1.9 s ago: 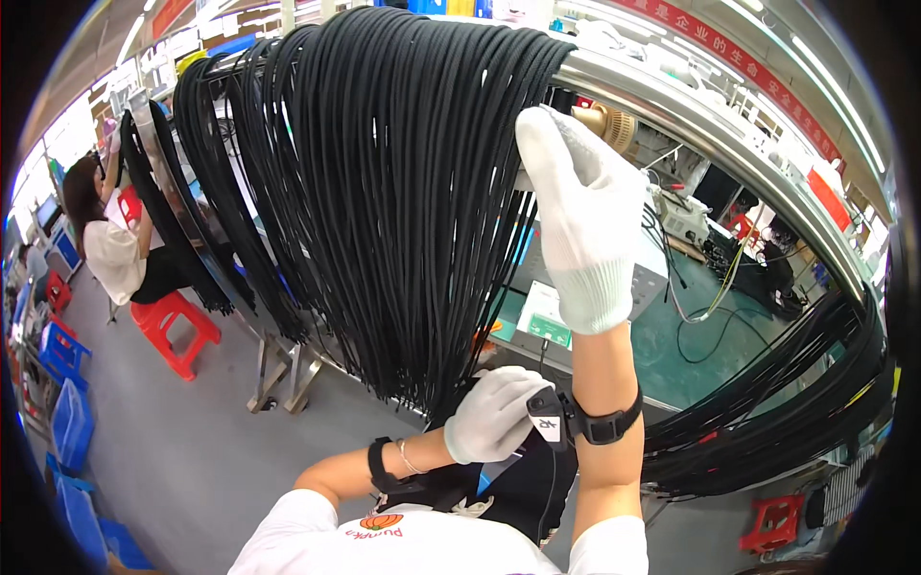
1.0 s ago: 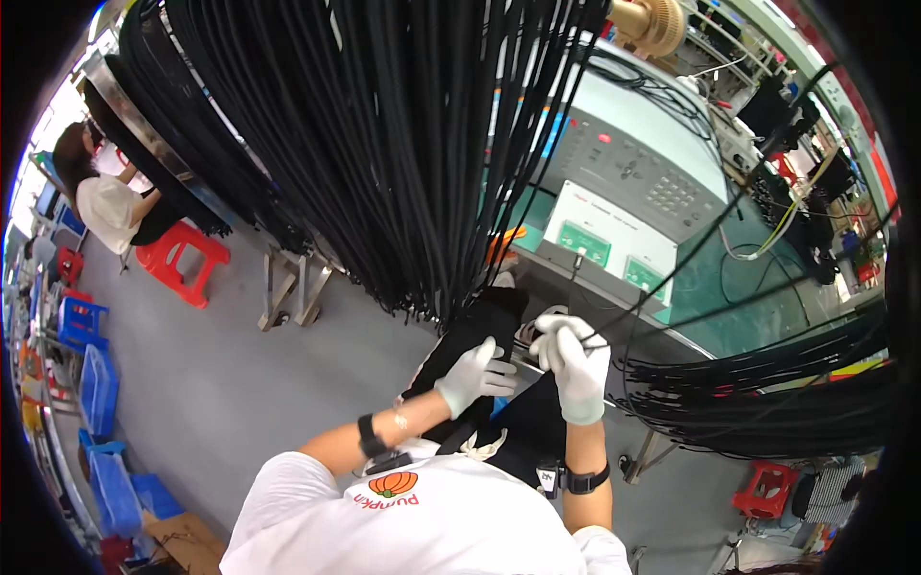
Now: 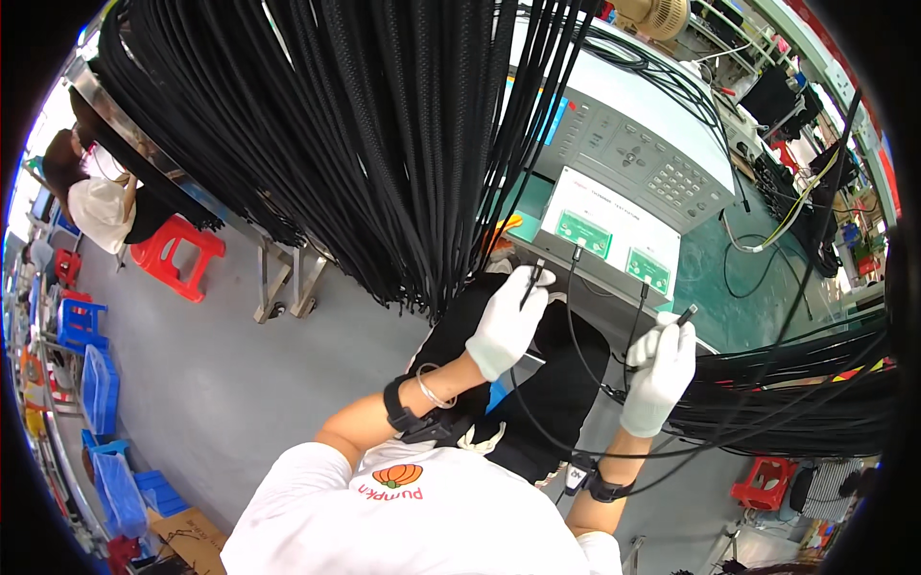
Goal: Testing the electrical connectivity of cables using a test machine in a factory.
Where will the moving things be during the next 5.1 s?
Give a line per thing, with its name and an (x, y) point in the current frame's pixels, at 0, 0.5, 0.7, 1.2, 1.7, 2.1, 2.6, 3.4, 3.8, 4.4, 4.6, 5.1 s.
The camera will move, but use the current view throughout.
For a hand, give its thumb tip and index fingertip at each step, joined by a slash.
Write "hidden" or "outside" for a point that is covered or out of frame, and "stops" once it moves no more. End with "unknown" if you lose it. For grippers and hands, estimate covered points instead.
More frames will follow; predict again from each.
black braided cable: (584, 361) (585, 340) (583, 339) (576, 370) hidden hidden hidden hidden hidden hidden hidden hidden
black braided cable: (784, 331) (761, 288) (761, 286) (765, 297) (759, 298) (766, 315) (750, 318) (581, 339) stops
black braided cable: hidden hidden hidden hidden hidden hidden hidden hidden hidden (718, 192) (733, 250) (776, 306)
left hand: (542, 289)/(551, 283) (575, 256)/(576, 283) (572, 255)/(576, 282) (580, 297)/(571, 317) (576, 261)/(581, 297) (579, 250)/(582, 293) (568, 275)/(573, 277) (584, 396)/(621, 360) (518, 344)/(549, 301) (497, 338)/(511, 337) (490, 314)/(510, 328) (521, 330)/(520, 277)
right hand: (668, 321)/(658, 318) (640, 289)/(626, 304) (640, 289)/(624, 305) (625, 312)/(613, 333) (638, 302)/(612, 310) (640, 303)/(611, 308) (644, 297)/(615, 297) (736, 277)/(744, 241) outside (571, 287)/(553, 273) (521, 377)/(503, 372) (538, 335)/(540, 325)

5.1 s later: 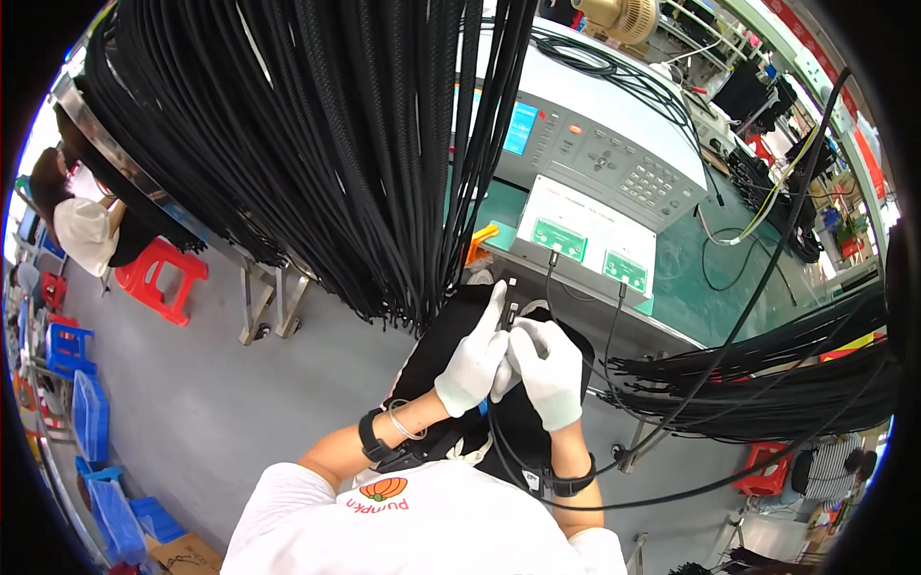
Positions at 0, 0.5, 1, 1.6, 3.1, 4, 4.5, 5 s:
black braided cable: (568, 342) (568, 342) (566, 343) (572, 366) hidden hidden hidden hidden
black braided cable: (755, 295) (802, 326) (794, 318) (796, 326) (785, 357) (557, 337) stops
black braided cable: hidden hidden hidden hidden hidden hidden (846, 231) (692, 205)
left hand: (503, 337)/(499, 286) (524, 278)/(534, 282) (551, 254)/(554, 280) (558, 297)/(556, 316) (545, 268)/(557, 284) (542, 370)/(573, 340) (524, 318)/(535, 243) (490, 309)/(506, 283)
right hand: (521, 342)/(522, 331) (638, 306)/(629, 309) (617, 291)/(605, 305) (614, 321)/(603, 337) (619, 299)/(593, 306) (605, 181)/(623, 113) (755, 224)/(807, 205) (585, 193)/(566, 150)

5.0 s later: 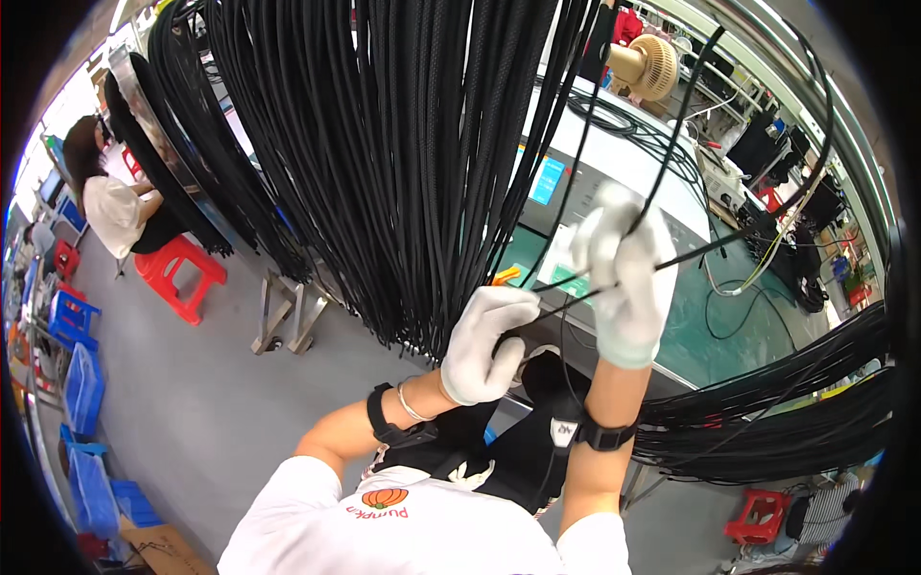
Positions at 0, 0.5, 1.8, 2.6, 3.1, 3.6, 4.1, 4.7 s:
black braided cable: (691, 254) (681, 277) (673, 240) (675, 238) (654, 248) (627, 227) (629, 211) (553, 389)
left hand: (509, 340)/(526, 317) (484, 366)/(495, 371) (568, 302)/(569, 327) (562, 303)/(572, 336) (566, 300)/(570, 334) (560, 300)/(570, 331) (528, 341)/(535, 339) (590, 435)/(616, 406)
right hand: (601, 242)/(587, 204) (490, 446)/(478, 442) (624, 333)/(609, 346) (622, 350)/(599, 356) (624, 346)/(594, 354) (623, 339)/(593, 346) (621, 335)/(591, 340) (688, 360)/(742, 319)

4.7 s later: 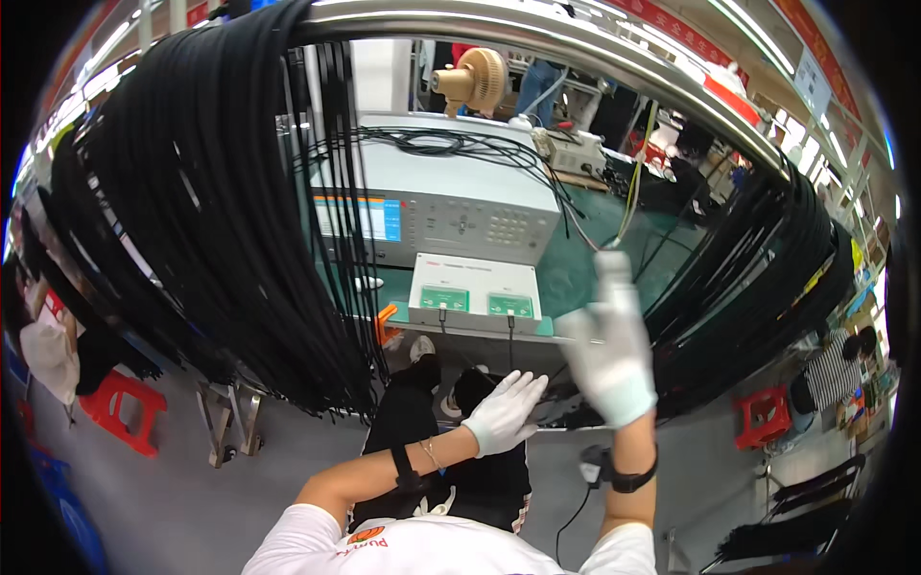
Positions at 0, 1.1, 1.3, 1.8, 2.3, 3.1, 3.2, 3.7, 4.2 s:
black braided cable: (511, 349) (511, 349) (511, 349) (511, 349) (511, 349) (511, 349) (462, 383) (464, 393) hidden
black braided cable: hidden (389, 155) (395, 149) (523, 218) (563, 276) (568, 291) (571, 293) (568, 283) (554, 285)
large bunch of black cables: (223, 216) (274, 242) (274, 239) (257, 257) stops
left hand: (531, 426)/(542, 391) (336, 30)/outside (342, 26)/outside (431, 376)/(446, 344) (436, 382)/(450, 384) (433, 347)/(439, 341) (441, 327)/(451, 337) (452, 326)/(454, 350) (443, 319)/(468, 342)
right hand: (568, 318)/(607, 260) (366, 178)/(389, 135) (383, 150)/(384, 135) (462, 238)/(458, 204) (465, 469)/(439, 453) (544, 332)/(534, 341) (530, 329)/(531, 331) (518, 331)/(515, 357) (523, 330)/(507, 349)

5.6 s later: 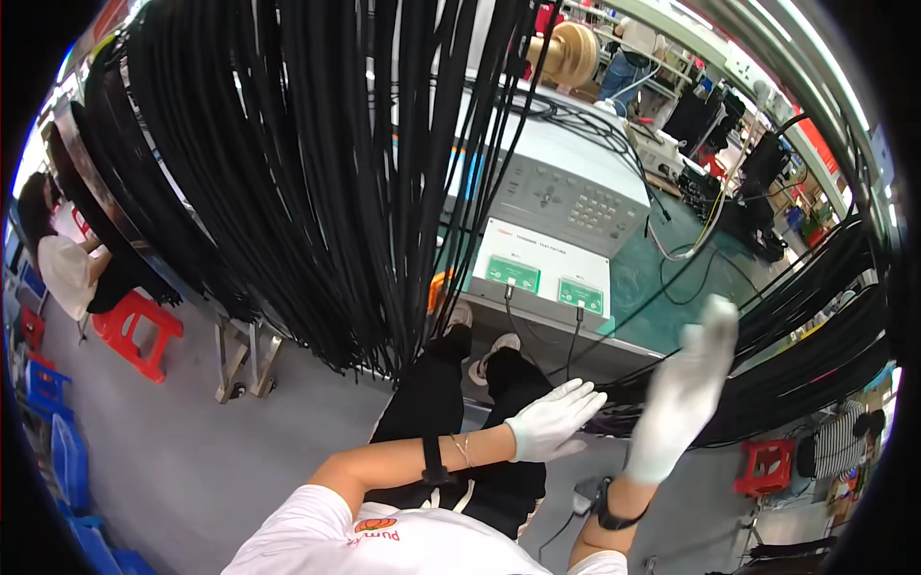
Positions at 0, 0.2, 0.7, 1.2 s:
black braided cable: hidden hidden (646, 264) (625, 272)
left hand: (575, 438)/(602, 400) (549, 432)/(578, 406) (498, 330)/(486, 259) (448, 390)/(474, 410)
right hand: (680, 353)/(715, 313) (662, 263)/(683, 220) (725, 197)/(709, 172) (502, 382)/(485, 375)

